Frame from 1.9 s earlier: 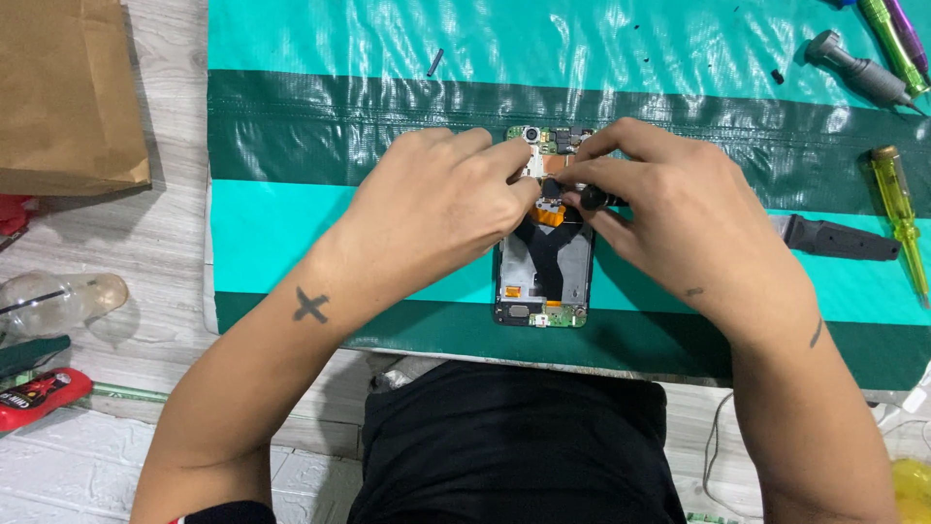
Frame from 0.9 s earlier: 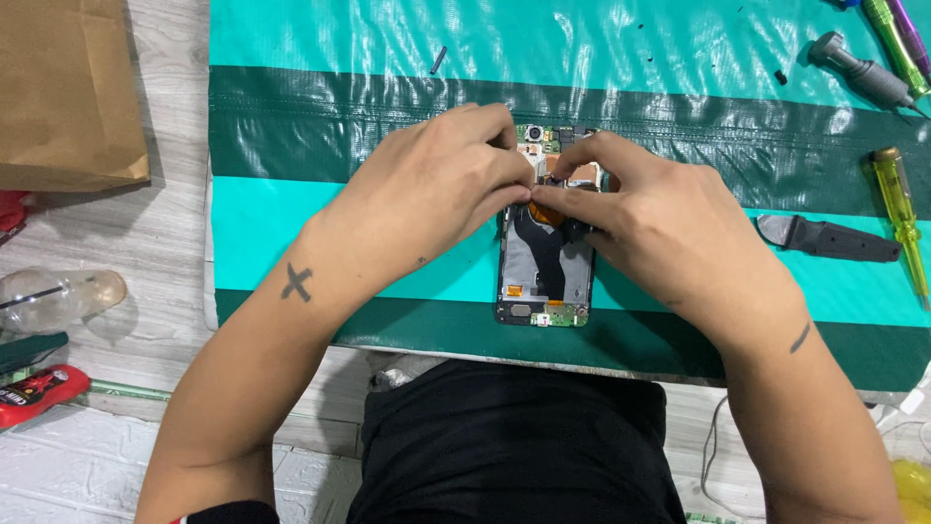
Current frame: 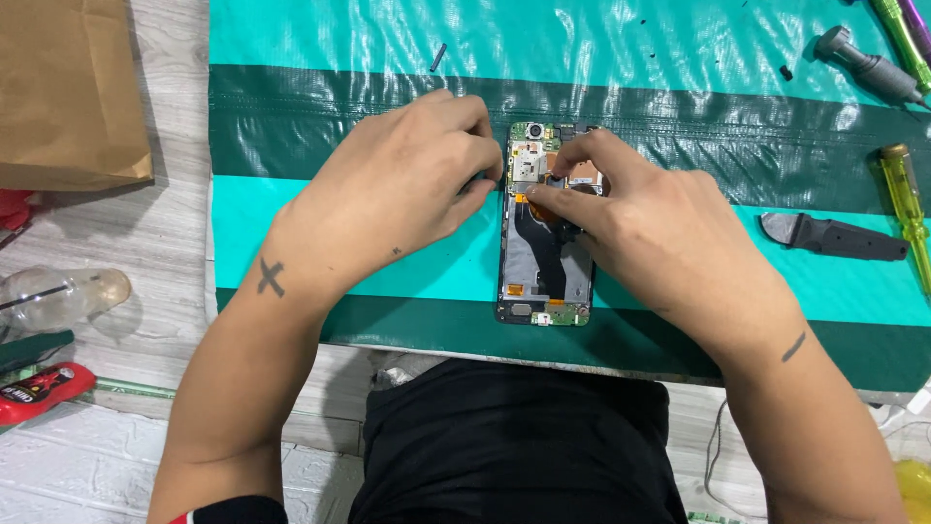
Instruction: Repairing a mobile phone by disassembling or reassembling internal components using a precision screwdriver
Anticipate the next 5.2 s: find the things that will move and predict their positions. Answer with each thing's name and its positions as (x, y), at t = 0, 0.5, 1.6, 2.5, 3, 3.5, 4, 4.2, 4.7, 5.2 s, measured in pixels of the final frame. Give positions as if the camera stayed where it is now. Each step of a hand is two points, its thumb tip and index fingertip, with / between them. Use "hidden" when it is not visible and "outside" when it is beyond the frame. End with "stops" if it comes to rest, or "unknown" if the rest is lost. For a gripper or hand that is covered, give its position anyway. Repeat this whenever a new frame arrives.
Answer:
left hand: (486, 176)/(474, 176) (507, 173)/(487, 170) (487, 182)/(498, 197) (497, 186)/(503, 164) (510, 176)/(498, 175) (501, 187)/(504, 165) (480, 158)/(497, 172) (514, 168)/(508, 178) (509, 168)/(516, 179) (512, 186)/(524, 183)
right hand: (582, 229)/(542, 192) (589, 223)/(541, 194) (604, 224)/(558, 199) (608, 224)/(549, 198) (594, 223)/(551, 197) (587, 222)/(551, 197) (586, 222)/(553, 201) (586, 222)/(554, 197) (590, 223)/(546, 193) (578, 226)/(544, 194)

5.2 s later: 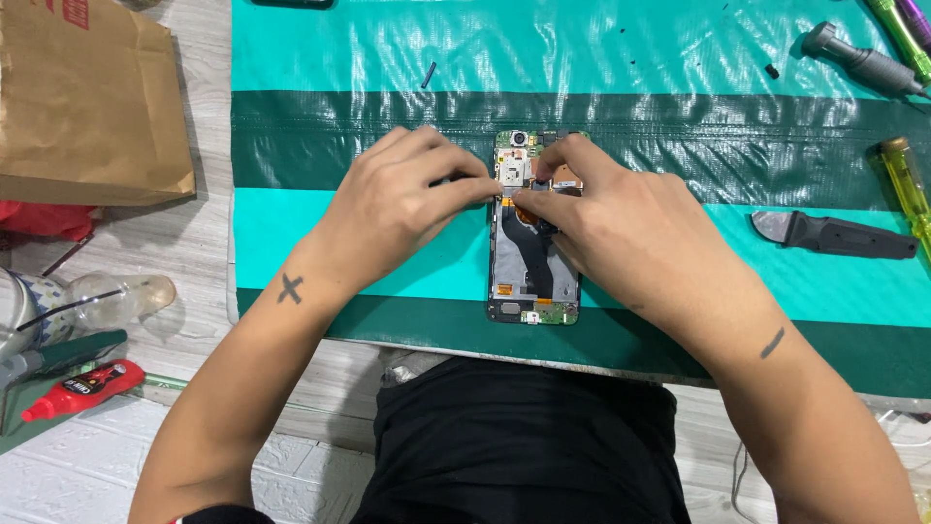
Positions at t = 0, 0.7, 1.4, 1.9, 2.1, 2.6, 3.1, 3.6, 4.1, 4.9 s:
black precision screwdriver: hidden (546, 225) (529, 183) (509, 190) (509, 187) (511, 185) (512, 181) (504, 174) (465, 179) hidden
left hand: (486, 187)/(497, 184) (487, 215)/(493, 186) (477, 212)/(485, 185) (477, 213)/(489, 177) (479, 214)/(488, 180) (477, 214)/(490, 180) (479, 214)/(492, 179) (479, 208)/(509, 152) (477, 218)/(492, 172) (499, 206)/(499, 163)
right hand: (552, 224)/(519, 194) (545, 228)/(516, 188) (511, 175)/(520, 175) (486, 182)/(490, 180) (486, 175)/(492, 178) (495, 171)/(496, 175) (496, 167)/(498, 174) (496, 179)/(496, 137) (448, 196)/(438, 130) (485, 162)/(452, 137)

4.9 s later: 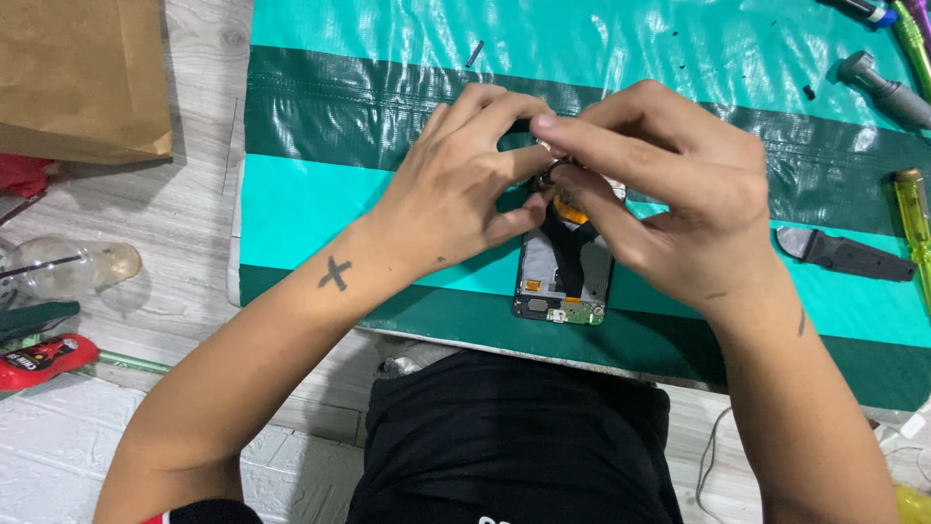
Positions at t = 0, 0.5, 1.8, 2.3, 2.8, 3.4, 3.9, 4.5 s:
left hand: (546, 200)/(553, 155) (546, 212)/(542, 158) (549, 213)/(552, 153) (552, 210)/(527, 182) (552, 201)/(547, 159) (551, 203)/(561, 156) (530, 220)/(549, 146) (531, 221)/(551, 146)
right hand: (561, 152)/(541, 122) (552, 164)/(537, 148) (551, 163)/(540, 145) (572, 170)/(534, 141) (564, 166)/(531, 127) (565, 162)/(551, 131) (560, 164)/(538, 131) (544, 158)/(526, 141)

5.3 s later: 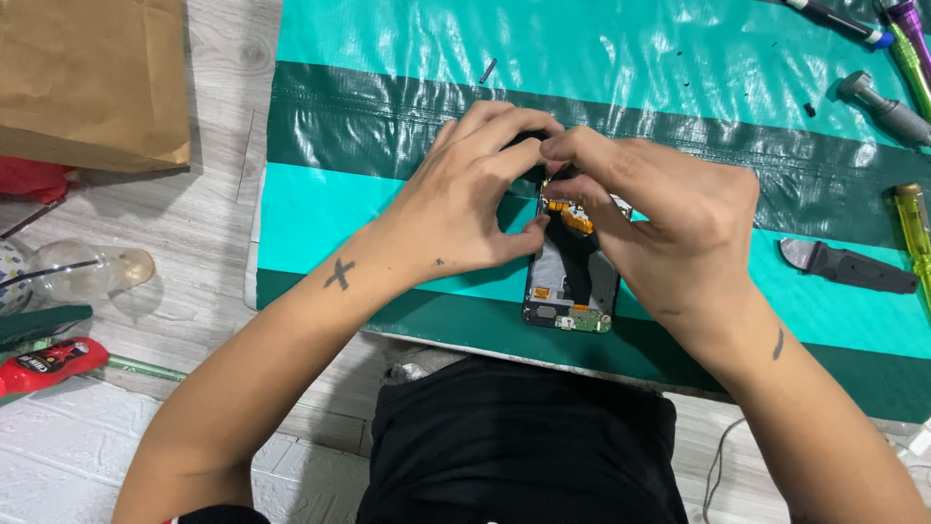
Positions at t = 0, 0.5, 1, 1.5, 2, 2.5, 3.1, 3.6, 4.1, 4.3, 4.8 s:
opened smartphone with exposed circuit board: (576, 239) (576, 239) (576, 239) (576, 239) (576, 239) (576, 239) (576, 239) (576, 239) (576, 239) (577, 239) (578, 265)
black precision screwdriver: (561, 172) (569, 171) (577, 170) (575, 173) hidden hidden (776, 136) (682, 262) (696, 245) (721, 261) (721, 261)
left hand: (536, 221)/(555, 167) (540, 225)/(557, 161) (562, 207)/(565, 157) (559, 206)/(562, 155) (554, 203)/(550, 174) (558, 208)/(558, 155) (571, 201)/(562, 179) (578, 224)/(593, 191) (573, 226)/(595, 189) (576, 235)/(601, 158) (580, 255)/(600, 192)
right hand: (556, 163)/(553, 154) (554, 180)/(535, 167) (588, 178)/(545, 129) (574, 176)/(540, 148) (571, 160)/(549, 162) (560, 177)/(533, 164) (751, 163)/(752, 43) (681, 279)/(653, 230) (717, 268)/(694, 215) (727, 258)/(726, 190) (705, 107)/(694, 82)

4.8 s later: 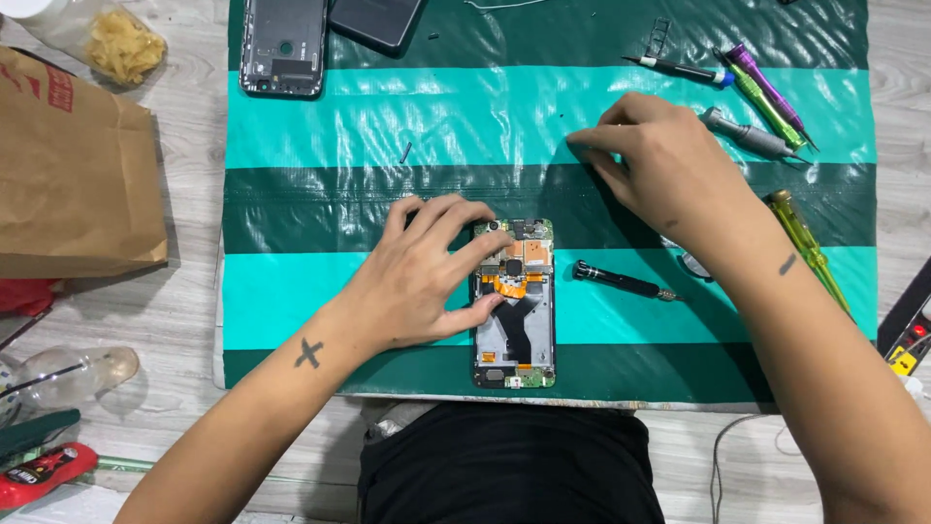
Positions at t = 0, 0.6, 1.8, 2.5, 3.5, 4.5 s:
black precision screwdriver: (626, 282) (626, 282) (626, 282) (725, 219) (640, 138) (587, 387)
left hand: (500, 295)/(505, 239) (495, 281)/(500, 234) (436, 214)/(439, 202) (508, 387)/(512, 308) (455, 318)/(457, 309) (521, 335)/(532, 333)
right hand: (587, 156)/(574, 137) (605, 131)/(602, 122) (617, 252)/(620, 224) (743, 245)/(724, 217) (647, 148)/(621, 128) (547, 345)/(541, 342)

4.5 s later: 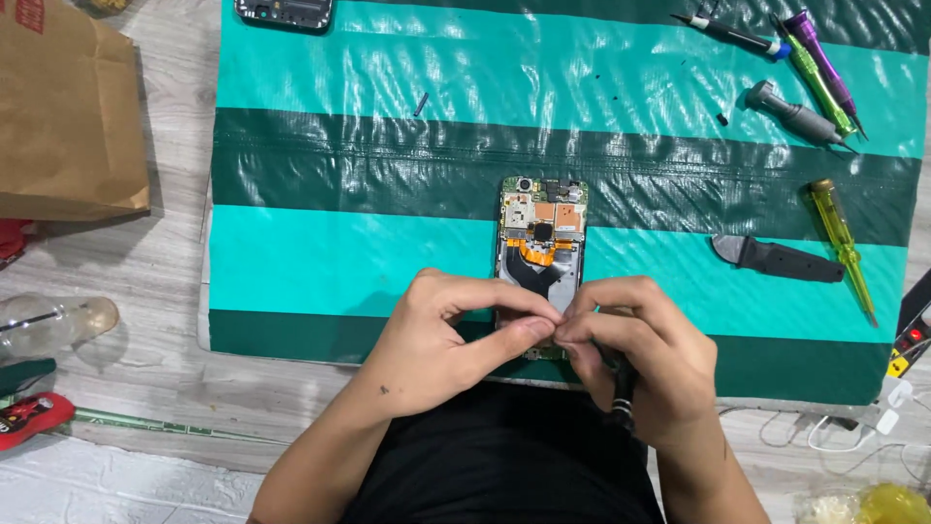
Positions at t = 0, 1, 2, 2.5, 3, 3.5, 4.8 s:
black precision screwdriver: (621, 387) (627, 370) (615, 427) (607, 439) (655, 477) outside (681, 466)
left hand: (544, 322)/(555, 321) (520, 340)/(524, 348) (549, 362)/(552, 359) (544, 385)/(544, 385) (546, 426)/(538, 420) (537, 431)/(529, 425) (523, 376)/(520, 379)
right hand: (572, 334)/(567, 331) (611, 362)/(584, 346) (563, 358)/(555, 360) (548, 387)/(549, 386) (569, 422)/(573, 401) outside/(708, 508) (629, 454)/(632, 442)

